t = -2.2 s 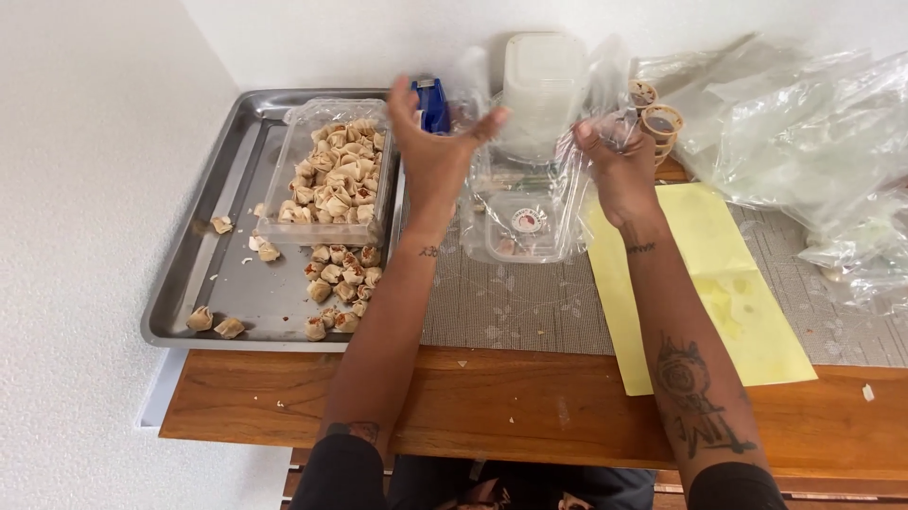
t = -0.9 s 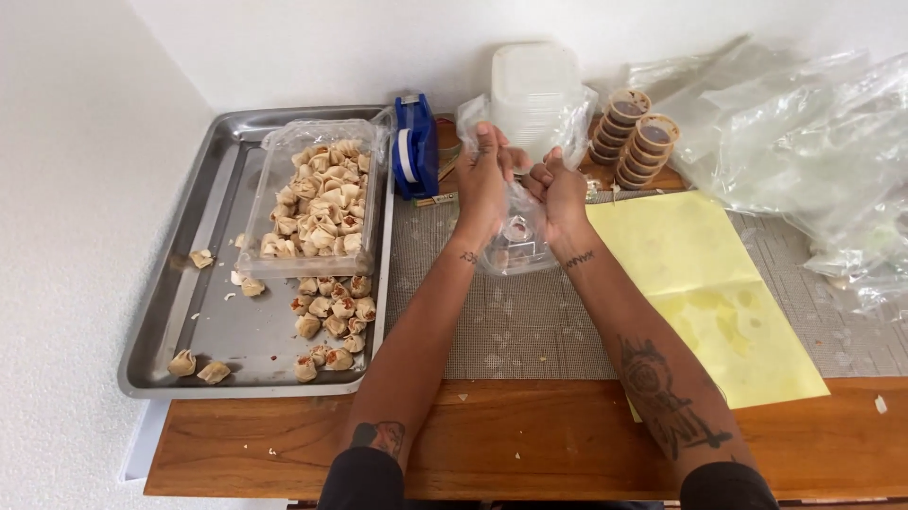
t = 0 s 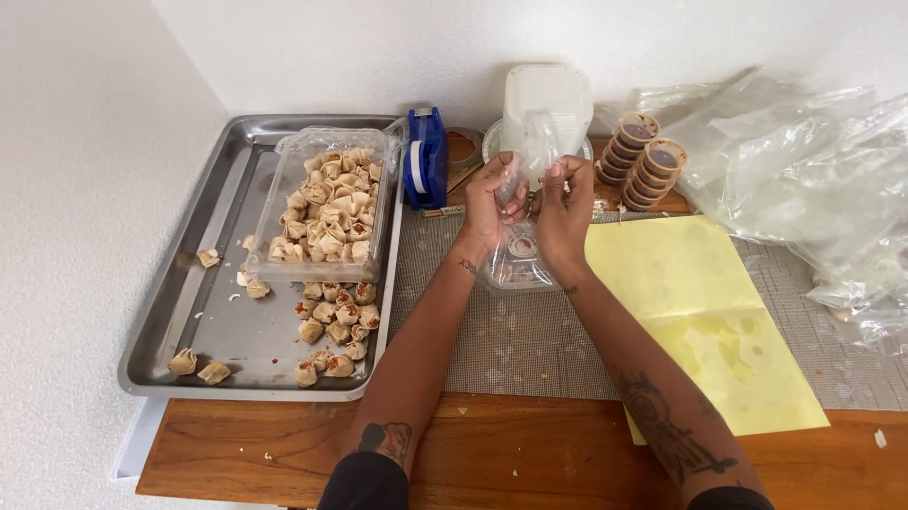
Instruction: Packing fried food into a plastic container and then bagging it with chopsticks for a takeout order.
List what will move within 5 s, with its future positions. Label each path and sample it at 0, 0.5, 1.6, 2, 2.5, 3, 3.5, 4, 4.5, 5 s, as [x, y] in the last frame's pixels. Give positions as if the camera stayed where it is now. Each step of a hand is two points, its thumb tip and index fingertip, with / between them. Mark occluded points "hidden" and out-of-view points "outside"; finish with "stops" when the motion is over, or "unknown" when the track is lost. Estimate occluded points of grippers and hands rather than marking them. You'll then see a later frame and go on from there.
clear plastic bag with takeout container: [522, 241] [521, 240] [521, 240] [522, 238] [522, 238] [516, 241] [511, 246] [506, 251] [509, 249] [514, 255]
left hand: [510, 167]/[523, 163] [518, 159]/[519, 163] [525, 185]/[515, 172] [519, 181]/[516, 167] [537, 180]/[526, 155] [532, 200]/[526, 157] [517, 177]/[525, 147] [531, 190]/[522, 167] [522, 182]/[509, 166] [512, 171]/[500, 157]
right hand: [563, 166]/[554, 169] [519, 182]/[535, 170] [520, 201]/[512, 209] [519, 200]/[525, 164] [538, 201]/[545, 160] [546, 187]/[530, 183] [529, 213]/[531, 203] [522, 243]/[515, 247] [510, 265]/[503, 278] [506, 292]/[503, 307]

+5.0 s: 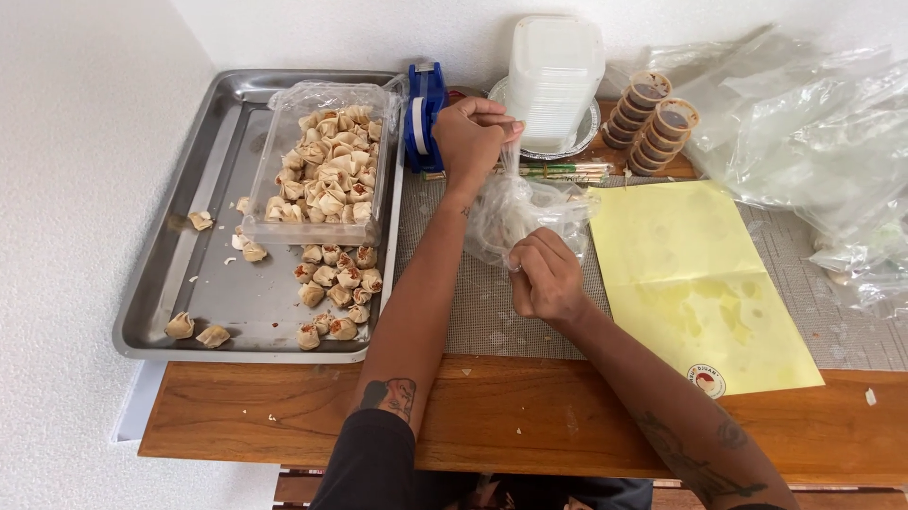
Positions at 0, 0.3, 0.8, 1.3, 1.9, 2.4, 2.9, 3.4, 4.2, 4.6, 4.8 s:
left hand: [521, 129]/[508, 114] [528, 131]/[493, 128] [538, 157]/[526, 117] [520, 155]/[513, 122] [504, 148]/[505, 124] [520, 167]/[509, 139] [523, 208]/[518, 164] [524, 207]/[518, 176] stops
right hand: [515, 252]/[511, 268] [520, 234]/[517, 241] [553, 221]/[547, 214] [537, 237]/[532, 228] [521, 262]/[508, 259] [535, 187]/[540, 152] [525, 195]/[513, 171] [528, 199]/[518, 181] [531, 191]/[523, 168] stops

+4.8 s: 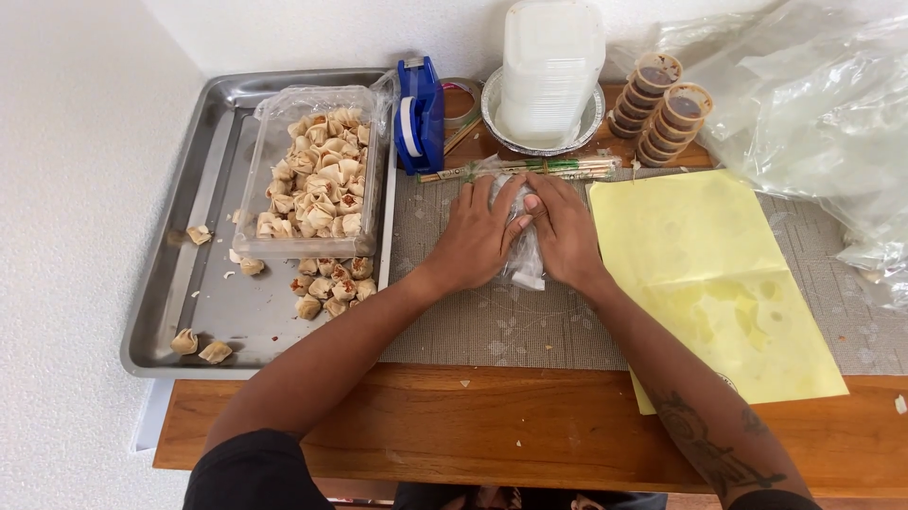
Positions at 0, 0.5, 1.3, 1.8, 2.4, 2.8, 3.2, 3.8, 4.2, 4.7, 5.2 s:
clear plastic bag with takeout container: [522, 232] [520, 233] [512, 236] [524, 230] [525, 244] [521, 248] [520, 251] [522, 256] [521, 256] [526, 225] [524, 222]
left hand: [526, 216]/[519, 176] [527, 217]/[523, 176] [492, 180]/[497, 161] [486, 186]/[475, 141] [515, 202]/[507, 136] [511, 219]/[521, 151] [511, 223]/[538, 160] [504, 197]/[527, 173] [510, 181]/[524, 185] [501, 198]/[510, 146] [511, 243]/[514, 175]
right hand: [531, 196]/[522, 174] [547, 187]/[530, 163] [555, 277]/[514, 249] [566, 174]/[554, 169] [535, 187]/[538, 161] [536, 205]/[530, 159] [540, 193]/[528, 193] [559, 196]/[556, 205] [544, 216]/[546, 221] [557, 196]/[555, 173] [519, 220]/[515, 174]

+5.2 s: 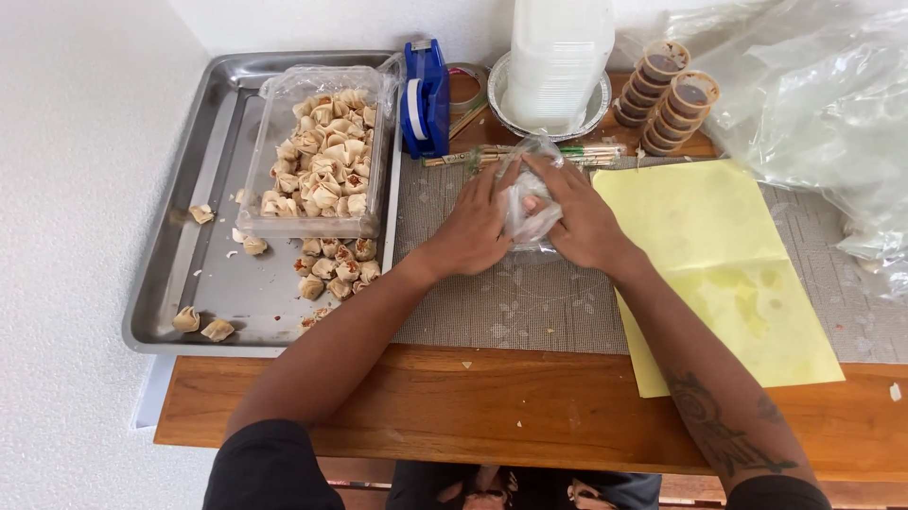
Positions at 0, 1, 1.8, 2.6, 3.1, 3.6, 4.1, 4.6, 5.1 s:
clear plastic bag with takeout container: [529, 204] [517, 217] [524, 235] [529, 234] [529, 223] [536, 226] [533, 232] [521, 219] [506, 234]
left hand: [516, 227]/[520, 157] [497, 177]/[492, 147] [478, 216]/[550, 175] [515, 199]/[506, 197] [507, 182]/[467, 204] [499, 178]/[497, 148] [561, 288]/[531, 181] [522, 278]/[510, 143] [475, 176]/[492, 132]
right hand: [525, 201]/[522, 155] [553, 204]/[553, 159] [569, 217]/[551, 231] [546, 206]/[564, 192] [569, 161]/[618, 201] [579, 171]/[590, 164] [528, 194]/[520, 169] [513, 229]/[516, 154] [503, 283]/[496, 187]

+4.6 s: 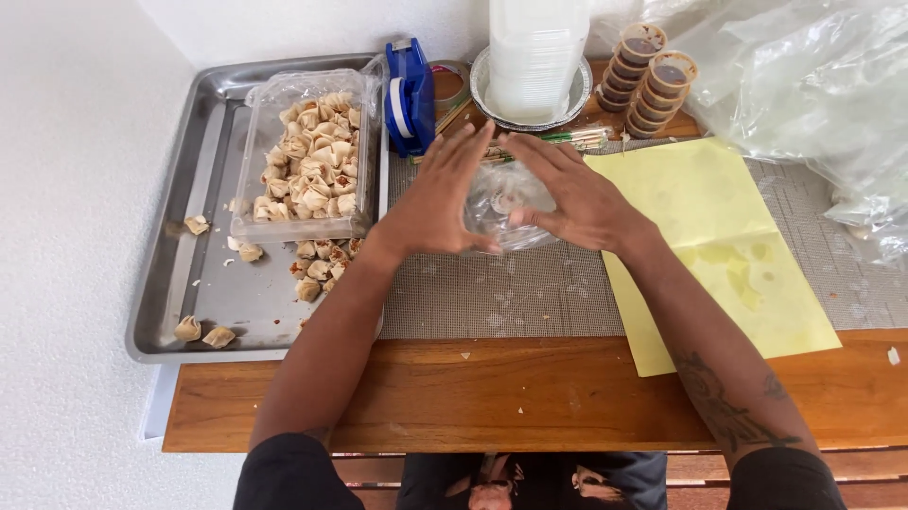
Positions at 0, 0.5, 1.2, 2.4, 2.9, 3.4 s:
clear plastic bag with takeout container: [508, 207] [495, 223] outside outside [894, 188] [894, 188]
left hand: [513, 265]/[493, 133] [458, 166]/[474, 122] [464, 171]/[472, 149] [472, 181]/[475, 161] [489, 200]/[490, 189] [487, 204]/[492, 190]
right hand: [500, 216]/[499, 143] [495, 271]/[482, 178] outside [876, 164]/outside [528, 206]/[514, 203] [507, 196]/[501, 192]

